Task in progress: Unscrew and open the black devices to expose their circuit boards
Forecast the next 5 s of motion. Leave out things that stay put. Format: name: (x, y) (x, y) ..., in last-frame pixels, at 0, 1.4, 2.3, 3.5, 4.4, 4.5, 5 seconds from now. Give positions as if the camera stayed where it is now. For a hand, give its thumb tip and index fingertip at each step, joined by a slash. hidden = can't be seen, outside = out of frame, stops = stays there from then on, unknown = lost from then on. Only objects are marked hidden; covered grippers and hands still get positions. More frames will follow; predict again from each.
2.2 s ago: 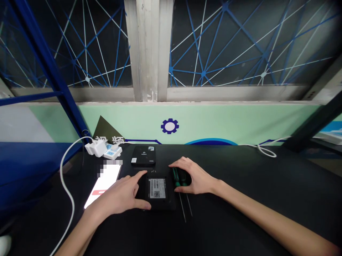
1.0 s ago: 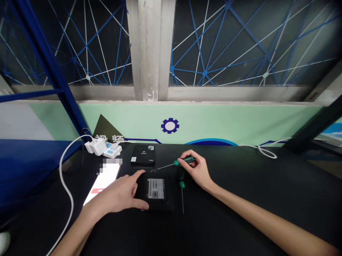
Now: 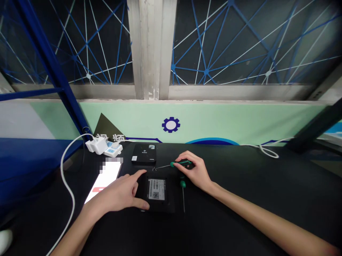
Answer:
left hand: (149, 205)/(145, 171) (150, 205)/(145, 171) (152, 199)/(145, 168) (151, 186)/(152, 179) (151, 183)/(154, 176) (150, 183)/(153, 176) (151, 183)/(153, 180)
right hand: (175, 163)/(177, 163) (178, 160)/(180, 163) (180, 157)/(182, 160) (177, 162)/(180, 165) (177, 161)/(180, 164) (177, 162)/(180, 165) (179, 159)/(181, 162)

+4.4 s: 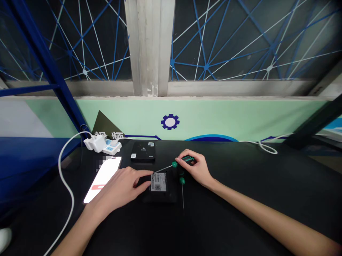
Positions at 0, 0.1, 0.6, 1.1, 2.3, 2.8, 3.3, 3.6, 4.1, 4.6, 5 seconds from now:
green and black screwdriver: (174, 164) (174, 165) (175, 163) (170, 163) (174, 164) (175, 164) (184, 159) (187, 158) (188, 158) (176, 163) (175, 165)
left hand: (150, 180)/(154, 173) (150, 181)/(153, 173) (150, 180)/(152, 177) (150, 177)/(141, 195) (150, 186)/(147, 170) (152, 192)/(147, 166) (152, 187)/(146, 165) (152, 186)/(146, 165) stops
right hand: (176, 159)/(179, 161) (176, 159)/(180, 162) (179, 156)/(181, 159) (178, 160)/(175, 159) (182, 159)/(180, 161) (182, 158)/(180, 161) (193, 153)/(190, 155) (195, 153)/(192, 154) (196, 152)/(193, 154) (182, 157)/(181, 160) (181, 158)/(180, 162)

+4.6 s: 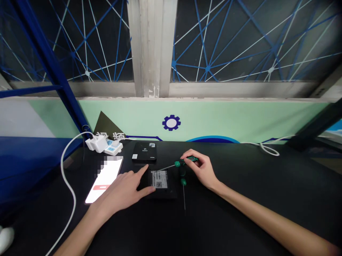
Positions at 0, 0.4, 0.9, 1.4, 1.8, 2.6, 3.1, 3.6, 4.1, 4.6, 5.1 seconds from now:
green and black screwdriver: (177, 164) (177, 166) (180, 165) (183, 169) (183, 171) (185, 170) (184, 167) (184, 166) (184, 164) (188, 161) (190, 160)
left hand: (154, 185)/(147, 164) (153, 184)/(146, 163) (150, 177)/(147, 162) (151, 178)/(147, 163) (151, 179)/(147, 163) (154, 179)/(146, 163) (147, 172)/(143, 168) (156, 185)/(147, 167) (150, 179)/(153, 167) (152, 175)/(157, 166) (152, 174)/(158, 166)
right hand: (184, 158)/(183, 161) (183, 159)/(182, 163) (186, 158)/(184, 161) (189, 161)/(187, 164) (189, 162)/(188, 165) (192, 161)/(190, 166) (191, 159)/(189, 163) (191, 159)/(189, 163) (192, 158)/(190, 160) (196, 154)/(194, 158) (198, 153)/(196, 158)

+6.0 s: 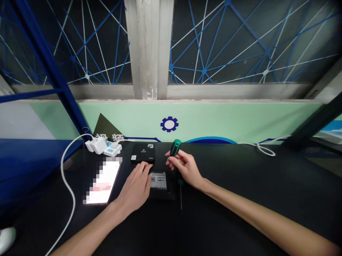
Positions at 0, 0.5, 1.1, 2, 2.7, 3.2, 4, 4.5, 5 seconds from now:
left hand: (150, 174)/(156, 166) (150, 173)/(155, 166) (150, 173)/(154, 166) (151, 169)/(150, 169) stops
right hand: (169, 158)/(166, 156) (166, 163)/(165, 166) (165, 164)/(166, 167) (167, 164)/(172, 169) stops

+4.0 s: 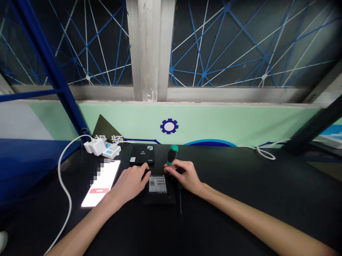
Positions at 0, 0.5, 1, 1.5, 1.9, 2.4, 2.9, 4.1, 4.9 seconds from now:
left hand: (149, 171)/(148, 173) (149, 171)/(148, 171) (149, 171)/(148, 172) (150, 171)/(148, 172) (149, 172)/(147, 173) (150, 172)/(148, 172) (149, 171)/(148, 172) (149, 172)/(148, 172) (149, 176)/(139, 182)
right hand: (166, 169)/(166, 170) (168, 167)/(167, 172) (167, 167)/(169, 171) (169, 167)/(167, 172) (167, 167)/(168, 171) (168, 168)/(167, 172) (166, 168)/(168, 170) (166, 168)/(169, 170) (169, 162)/(169, 164)

